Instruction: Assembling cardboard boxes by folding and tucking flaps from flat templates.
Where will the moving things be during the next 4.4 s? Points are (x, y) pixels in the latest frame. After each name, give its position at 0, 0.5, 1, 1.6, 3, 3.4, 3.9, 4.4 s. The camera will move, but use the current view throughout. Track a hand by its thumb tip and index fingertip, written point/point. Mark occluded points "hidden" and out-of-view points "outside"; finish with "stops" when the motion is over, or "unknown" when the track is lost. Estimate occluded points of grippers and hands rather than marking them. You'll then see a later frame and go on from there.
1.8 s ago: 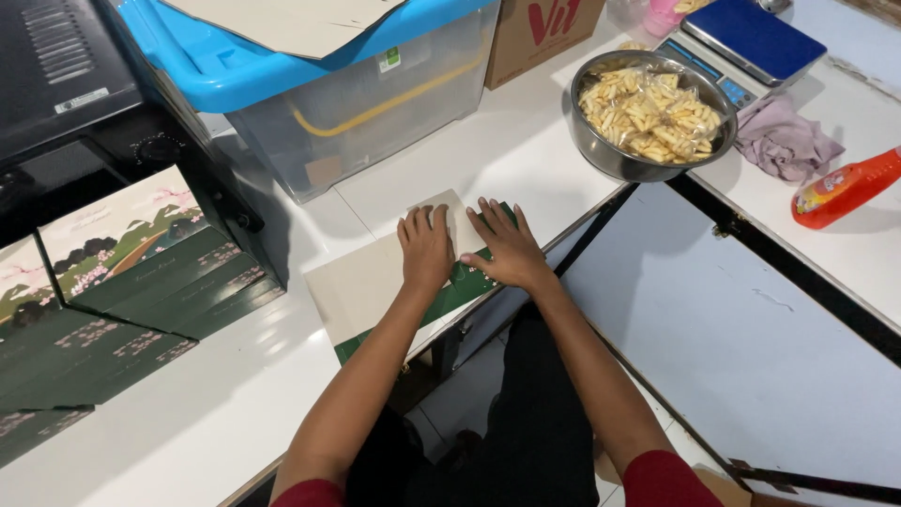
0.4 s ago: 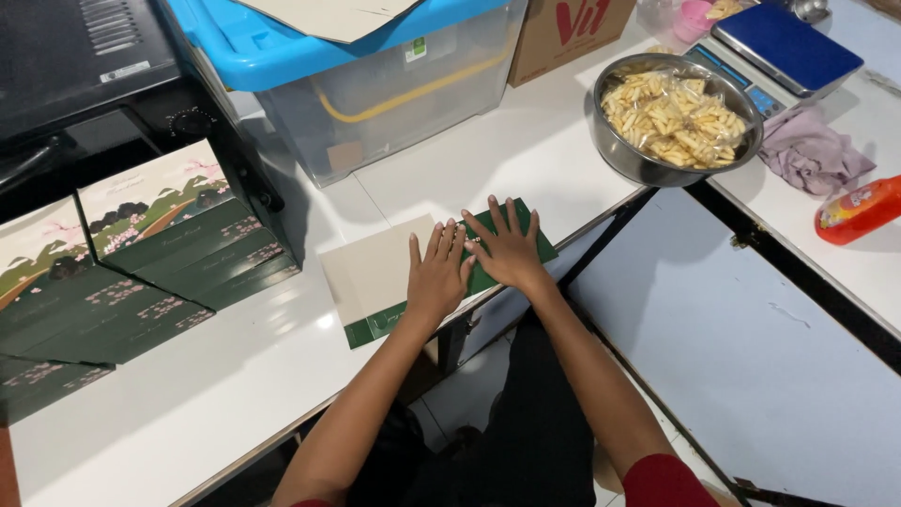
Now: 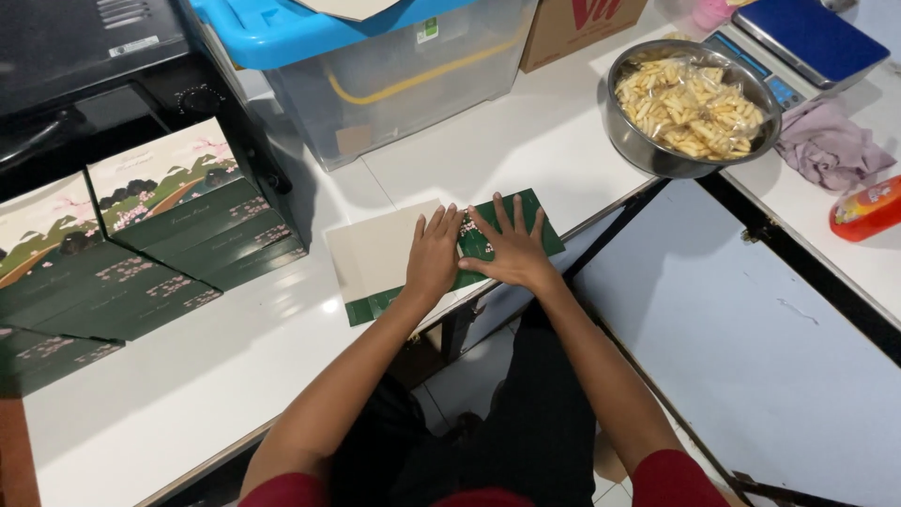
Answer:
green cardboard box template: (443, 256) (450, 240) (449, 230) stops
left hand: (453, 241)/(464, 212) (446, 211)/(437, 190) (465, 228)/(449, 196) (481, 232)/(469, 200) (447, 230)/(443, 209) (424, 225)/(397, 193) (425, 221)/(395, 175) (405, 216)/(388, 190)
right hand: (458, 260)/(468, 211) (457, 257)/(470, 200) (460, 238)/(466, 192) (479, 216)/(475, 189) (458, 246)/(454, 207) (458, 240)/(454, 202) stops

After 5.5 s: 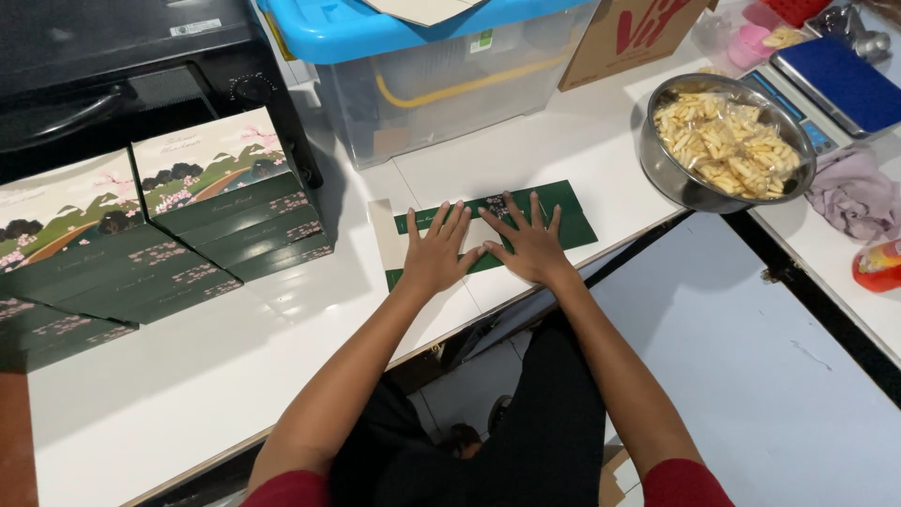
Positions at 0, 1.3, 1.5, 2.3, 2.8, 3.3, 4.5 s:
green cardboard box template: (481, 235) (486, 233) (482, 233) (494, 220) (494, 223) (498, 224) (506, 216)
left hand: (484, 247)/(470, 213) (479, 250)/(469, 218) (455, 250)/(447, 220) (409, 213)/(398, 181) (405, 223)/(399, 186) (423, 234)/(436, 212) (500, 236)/(476, 197)
right hand: (482, 241)/(482, 213) (470, 234)/(474, 210) (468, 232)/(473, 208) (481, 220)/(484, 190) (485, 216)/(488, 187) (483, 223)/(477, 201) (559, 188)/(573, 168)

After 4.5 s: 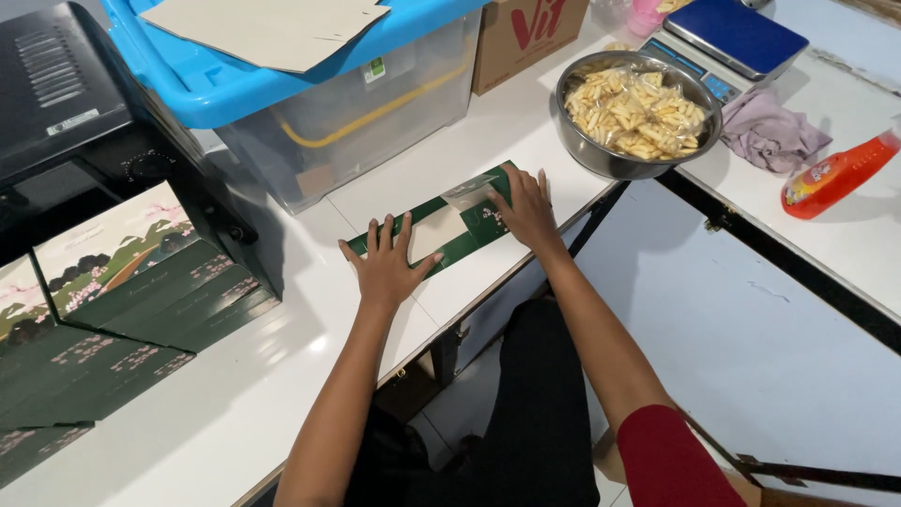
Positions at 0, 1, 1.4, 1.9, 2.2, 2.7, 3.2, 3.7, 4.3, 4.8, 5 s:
green cardboard box template: (442, 228) (448, 229) (447, 229) (447, 229) (445, 230) (444, 230) (445, 228) (445, 227) (435, 249) (430, 277) (428, 282)
left hand: (437, 250)/(409, 217) (454, 238)/(433, 208) (453, 238)/(437, 212) (455, 250)/(435, 215) (415, 268)/(388, 218) (412, 262)/(380, 234) (434, 252)/(406, 222) (438, 257)/(420, 222) (480, 317)/(478, 287) (470, 298)/(459, 294) (444, 320)/(429, 328)
right hand: (486, 190)/(498, 168) (496, 197)/(483, 183) (471, 203)/(467, 184) (458, 211)/(455, 190) (460, 212)/(455, 191) (462, 213)/(441, 188) (443, 223)/(437, 208) (455, 218)/(445, 201) (510, 284)/(526, 249) (489, 360)/(513, 325) (492, 363)/(506, 332)

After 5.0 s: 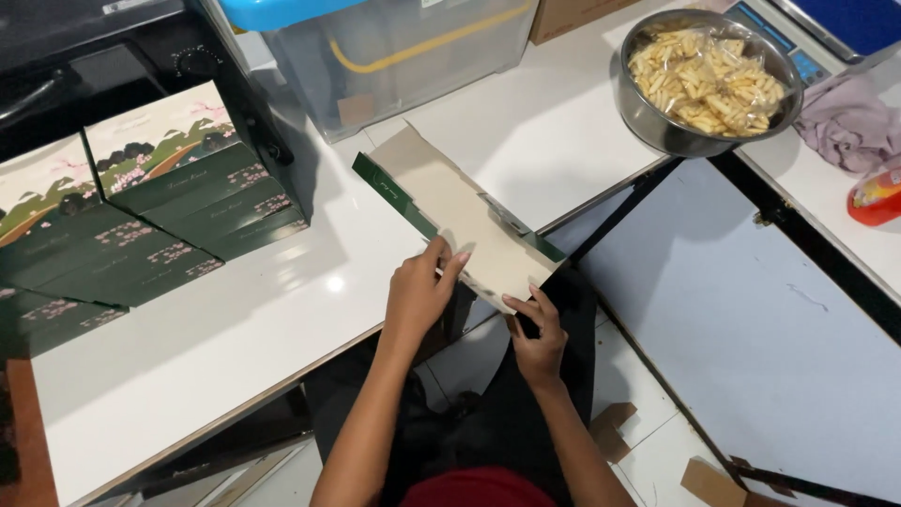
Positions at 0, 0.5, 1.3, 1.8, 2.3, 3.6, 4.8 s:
green cardboard box template: (458, 220) (443, 233) (423, 214) (420, 212) (422, 217) (413, 220) (442, 236)
left hand: (469, 257)/(452, 264) (408, 279)/(405, 268) (432, 279)/(401, 241) (428, 279)/(397, 240) (431, 285)/(399, 240) (408, 294)/(382, 249) (404, 302)/(402, 292)
right hand: (508, 311)/(527, 282) (474, 325)/(469, 318) (435, 269)/(430, 260) (447, 287)/(427, 253) (446, 294)/(425, 264) (424, 303)/(419, 270) (421, 312)/(441, 290)

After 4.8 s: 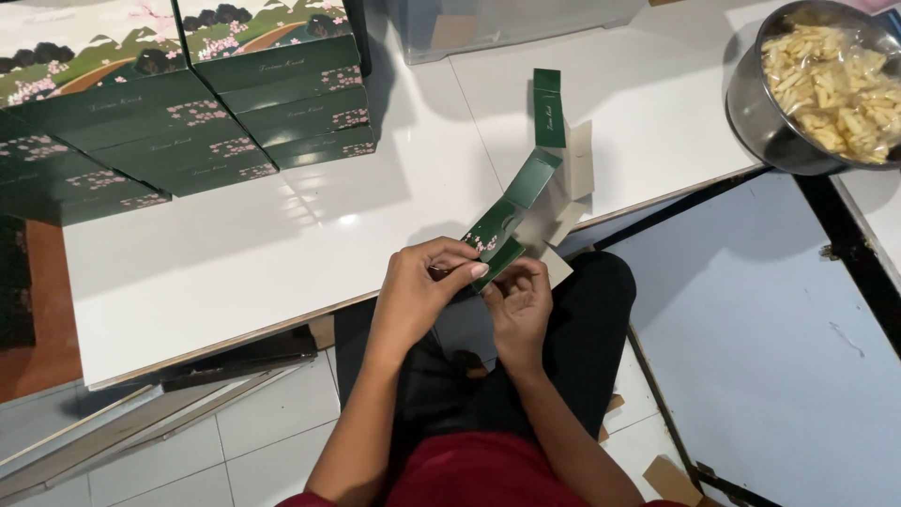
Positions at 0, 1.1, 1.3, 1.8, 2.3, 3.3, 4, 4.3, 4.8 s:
green cardboard box template: (532, 204) (547, 204) (555, 200) (553, 200) (558, 204) (561, 202) (554, 205) (551, 211) (522, 198)
left hand: (483, 266)/(481, 255) (500, 274)/(493, 268) (505, 270)/(492, 254) (464, 215)/(473, 196) (520, 273)/(523, 261) (532, 265)/(535, 276) (498, 270)/(503, 262) (488, 262)/(490, 258) (506, 264)/(509, 255)
right hand: (484, 278)/(508, 260) (489, 274)/(497, 254) (488, 269)/(497, 235) (571, 275)/(581, 247) (516, 289)/(525, 270) (529, 285)/(534, 269) (550, 265)/(573, 237) (567, 253)/(573, 225) (528, 233)/(533, 239)

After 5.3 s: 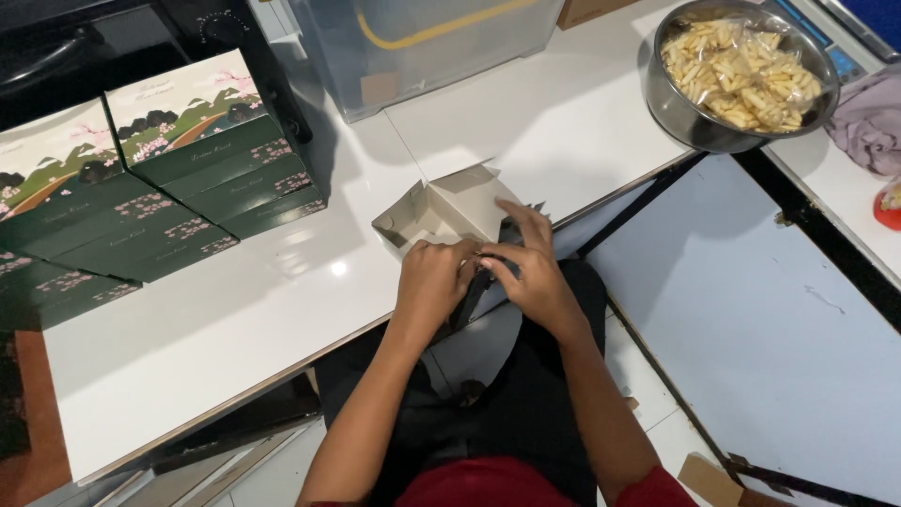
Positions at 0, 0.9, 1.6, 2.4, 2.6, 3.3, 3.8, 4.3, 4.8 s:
green cardboard box template: (458, 223) (462, 220) (460, 221) (460, 220) (462, 219) (465, 220) (463, 221) (455, 218) (480, 217)
left hand: (474, 265)/(477, 253) (483, 258)/(495, 249) (476, 258)/(487, 247) (480, 253)/(489, 245) (482, 251)/(489, 243) (492, 256)/(497, 250) (483, 260)/(493, 257) (486, 260)/(483, 251) (526, 270)/(522, 256)
right hand: (484, 255)/(478, 249) (489, 263)/(499, 249) (506, 255)/(511, 247) (501, 259)/(508, 254) (502, 259)/(509, 255) (502, 258)/(510, 258) (495, 253)/(506, 241) (501, 248)/(499, 239) (523, 237)/(528, 218)

